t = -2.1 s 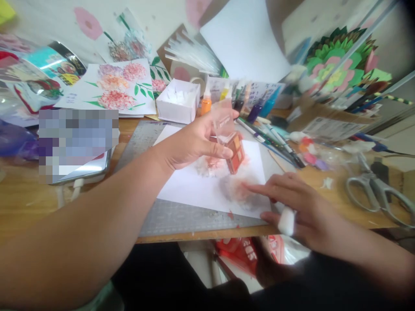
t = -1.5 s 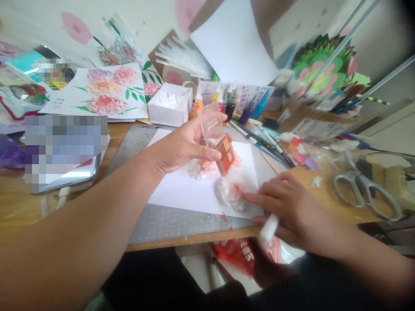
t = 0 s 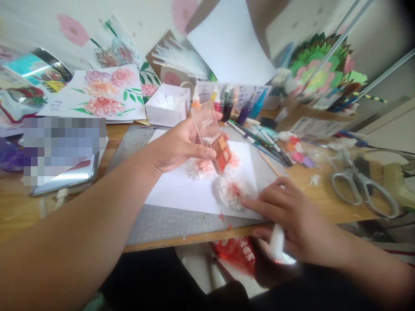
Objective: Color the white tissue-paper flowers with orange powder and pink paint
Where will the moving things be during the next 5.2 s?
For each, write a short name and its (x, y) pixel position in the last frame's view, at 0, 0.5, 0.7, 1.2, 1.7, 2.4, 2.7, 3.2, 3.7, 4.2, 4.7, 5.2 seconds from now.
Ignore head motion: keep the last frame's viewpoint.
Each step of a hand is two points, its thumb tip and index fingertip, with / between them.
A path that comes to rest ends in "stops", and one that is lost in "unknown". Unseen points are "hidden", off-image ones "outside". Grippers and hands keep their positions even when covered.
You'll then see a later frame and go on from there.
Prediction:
orange powder palette with clear lid: (216, 143) (216, 144) (216, 143) (217, 143) (215, 144) (214, 141) (215, 142) (225, 156) (230, 164) (225, 160) (224, 159) (227, 162)
white-handled makeup brush: (278, 237) (268, 221) (266, 231) (261, 210) (259, 221) (268, 220) (262, 219) (264, 202) (291, 169) (273, 166) (273, 165) (271, 163)
left hand: (220, 156)/(224, 118) (219, 154)/(220, 118) (219, 153)/(220, 117) (218, 152)/(222, 118) (217, 151)/(221, 118) (217, 149)/(217, 113) (216, 152)/(219, 116) (222, 169)/(232, 127) (228, 178)/(237, 136) (224, 174)/(234, 131) (222, 173)/(232, 130) (225, 179)/(238, 135)
right hand: (255, 224)/(241, 201) (253, 211)/(238, 188) (253, 217)/(234, 194) (251, 206)/(233, 186) (253, 212)/(229, 194) (254, 214)/(233, 193) (253, 210)/(230, 192) (246, 201)/(231, 167) (266, 160)/(259, 172) (245, 168)/(246, 173) (245, 172)/(243, 172) (245, 173)/(241, 171)

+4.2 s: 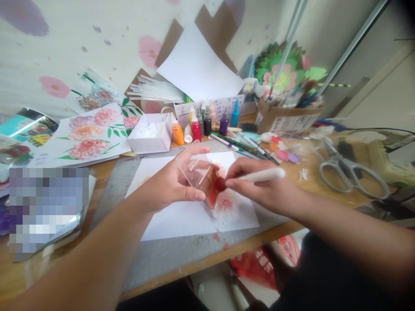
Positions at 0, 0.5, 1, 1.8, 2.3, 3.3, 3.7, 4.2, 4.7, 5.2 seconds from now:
orange powder palette with clear lid: (204, 181) (203, 181) (206, 184) (194, 167) (193, 166) (192, 163) (191, 163) (187, 160) (179, 152) (183, 153)
white-handled makeup brush: (250, 178) (249, 178) (248, 176) (239, 193) (236, 216) (246, 193) (234, 200) (221, 183) (222, 183) (255, 196)
white paper sheet with tissue flowers: (191, 201) (191, 201) (191, 201) (191, 211) (191, 221) (186, 196) (186, 195) (189, 195) (189, 201) (190, 200)
left hand: (204, 197)/(209, 151) (202, 197)/(206, 151) (205, 203)/(212, 155) (196, 181)/(195, 142) (197, 179)/(193, 140) (194, 173)/(189, 138) (194, 172)/(187, 137) (190, 168)/(184, 135) (184, 158)/(178, 131) (184, 159)/(180, 131)
right hand: (225, 185)/(228, 189) (226, 190)/(224, 190) (226, 190)/(223, 189) (224, 207)/(221, 211) (220, 237)/(218, 236) (229, 208)/(228, 207) (220, 210)/(221, 213) (208, 197)/(210, 201) (213, 198)/(213, 198) (242, 213)/(246, 218)

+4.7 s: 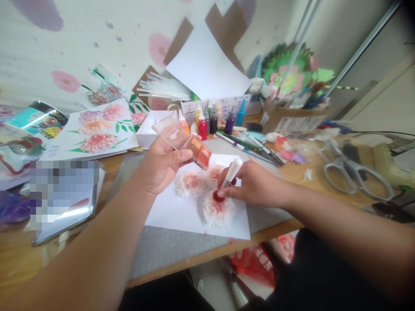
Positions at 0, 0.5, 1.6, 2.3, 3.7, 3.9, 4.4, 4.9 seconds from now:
orange powder palette with clear lid: (189, 147) (193, 149) (200, 160) (209, 183) (197, 174) (196, 168) (190, 154) (190, 155)
white-handled makeup brush: (228, 179) (262, 192) (252, 189) (239, 178) (226, 187) (224, 186) (218, 194) (217, 225)
white paper sheet with tissue flowers: (196, 195) (198, 195) (198, 195) (198, 195) (193, 196) (195, 198) (192, 207) (193, 208)
left hand: (195, 152)/(188, 127) (195, 154)/(190, 127) (201, 167)/(199, 135) (206, 194)/(217, 151) (194, 183)/(201, 144) (195, 175)/(198, 138) (189, 161)/(187, 128) (190, 160)/(188, 128)
right hand: (220, 194)/(220, 194) (250, 207)/(253, 212) (253, 204)/(249, 209) (226, 189)/(226, 194) (218, 191)/(221, 197) (216, 193)/(217, 199) (207, 206)/(210, 209) (209, 228)/(206, 233)

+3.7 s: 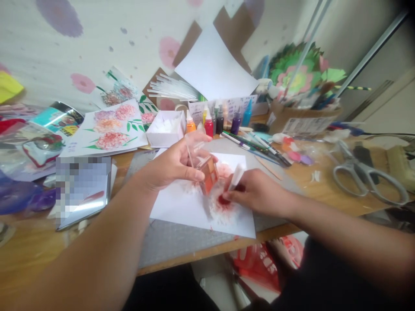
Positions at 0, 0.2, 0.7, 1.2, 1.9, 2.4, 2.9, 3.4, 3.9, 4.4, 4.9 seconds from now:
orange powder palette with clear lid: (206, 170) (204, 164) (199, 151) (199, 152) (208, 188) (206, 194) (204, 192) (204, 188) (206, 186) (212, 162) (204, 154)
white-handled makeup brush: (233, 184) (231, 183) (224, 191) (224, 220) (256, 178) (242, 171) (242, 155) (235, 151) (244, 155) (236, 157) (235, 153)
white paper sheet with tissue flowers: (200, 192) (202, 195) (199, 203) (200, 203) (194, 176) stops
left hand: (203, 178)/(209, 142) (204, 170)/(206, 136) (199, 157)/(197, 126) (199, 156)/(197, 126) (208, 196)/(223, 159) (202, 207)/(223, 160) (200, 211)/(224, 161) (202, 198)/(220, 163) (201, 196)/(219, 160) (216, 169)/(210, 137) (210, 159)/(198, 129)
right hand: (224, 188)/(227, 194) (222, 190)/(224, 196) (214, 202)/(216, 205) (216, 222)/(213, 226) (240, 183)/(236, 185) (226, 178)/(224, 179) (224, 169)/(224, 175) (225, 161)/(228, 166) (235, 166)/(233, 172) (226, 165)/(226, 170) (226, 160)/(228, 167)

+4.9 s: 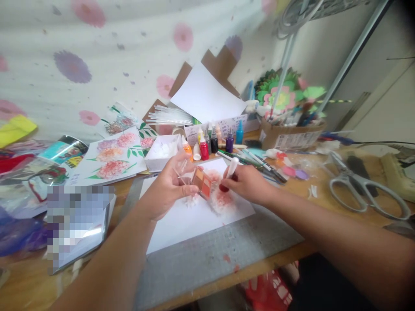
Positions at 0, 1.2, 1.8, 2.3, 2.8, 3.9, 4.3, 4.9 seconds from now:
orange powder palette with clear lid: (198, 181) (201, 206) (201, 215) (202, 214) (203, 213) (214, 184) (209, 183) (210, 191)
white-handled makeup brush: (230, 174) (234, 204) (230, 184) (226, 170) (242, 176) (236, 172) (242, 175) (238, 178)
left hand: (202, 187)/(191, 155) (200, 218)/(212, 178) (200, 225)/(215, 184) (200, 224)/(213, 185) (201, 223)/(214, 184) (218, 194)/(206, 163) (214, 193)/(202, 160) (212, 202)/(209, 165)
right hand: (221, 181)/(224, 189) (227, 207)/(226, 208) (222, 191)/(223, 193) (221, 174)/(229, 175) (236, 183)/(239, 189) (226, 180)/(225, 183) (230, 185)/(231, 192) (224, 188)/(222, 190)

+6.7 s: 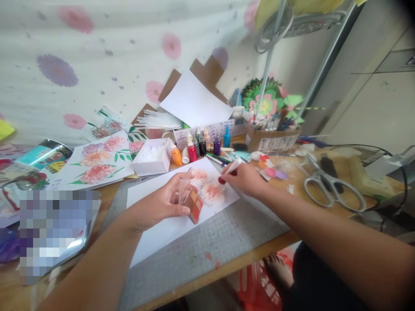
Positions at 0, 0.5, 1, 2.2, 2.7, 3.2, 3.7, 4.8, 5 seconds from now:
orange powder palette with clear lid: (191, 201) (159, 221) (240, 283) (169, 190) (169, 192) (168, 194) (167, 194) (168, 191) (169, 190)
white-handled makeup brush: (230, 169) (264, 186) (263, 248) (185, 174) (185, 175) (186, 174) (186, 175) (188, 180) (191, 180)
left hand: (191, 208)/(195, 175) (145, 217)/(147, 190) outside/(223, 223) (172, 200)/(168, 176) (173, 202)/(166, 179) (172, 206)/(166, 182) (173, 205)/(166, 182) (174, 210)/(168, 195) (173, 212)/(168, 195)
right hand: (220, 178)/(219, 183) (248, 194)/(239, 180) outside/(230, 222) (176, 179)/(180, 187) (175, 181)/(177, 188) (178, 181)/(180, 188) (179, 181)/(181, 187) (187, 184)/(192, 189) (188, 184)/(193, 189)

